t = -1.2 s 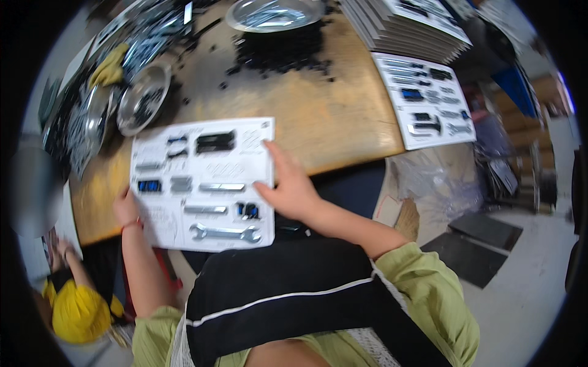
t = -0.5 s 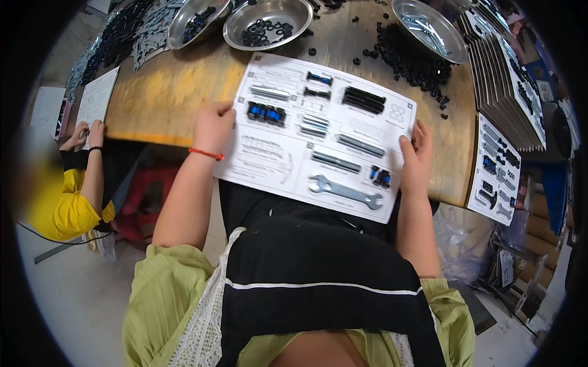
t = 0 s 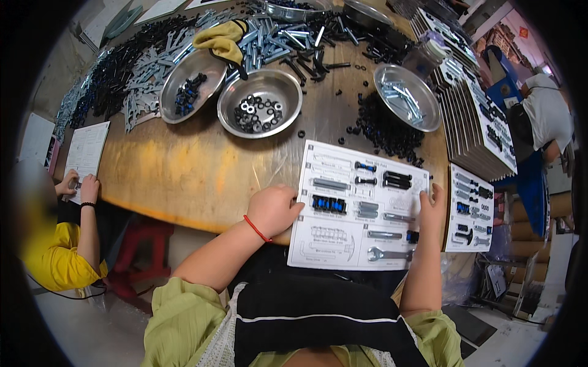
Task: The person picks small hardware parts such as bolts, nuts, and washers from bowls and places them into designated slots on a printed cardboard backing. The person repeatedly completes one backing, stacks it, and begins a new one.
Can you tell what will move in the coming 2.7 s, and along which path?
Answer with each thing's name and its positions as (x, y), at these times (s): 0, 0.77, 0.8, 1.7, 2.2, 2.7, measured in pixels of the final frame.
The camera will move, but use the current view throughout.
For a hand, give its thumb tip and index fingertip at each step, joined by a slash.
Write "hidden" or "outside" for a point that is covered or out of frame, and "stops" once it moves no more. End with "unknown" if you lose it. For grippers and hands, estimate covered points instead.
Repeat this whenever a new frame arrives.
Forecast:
silver metal rod: hidden hidden hidden (339, 158) (359, 172) (334, 170)
silver metal rod: hidden hidden hidden (320, 170) (246, 180) (292, 157)
left hand: (302, 204)/(295, 199) (320, 166)/(315, 168) (320, 167)/(316, 167) (305, 163)/(308, 162) (231, 188)/(230, 179) (273, 164)/(273, 159)
right hand: (422, 192)/(433, 182) (277, 70)/(269, 57) (275, 72)/(269, 60) (347, 164)/(349, 156) (367, 181)/(368, 172) (351, 173)/(351, 162)

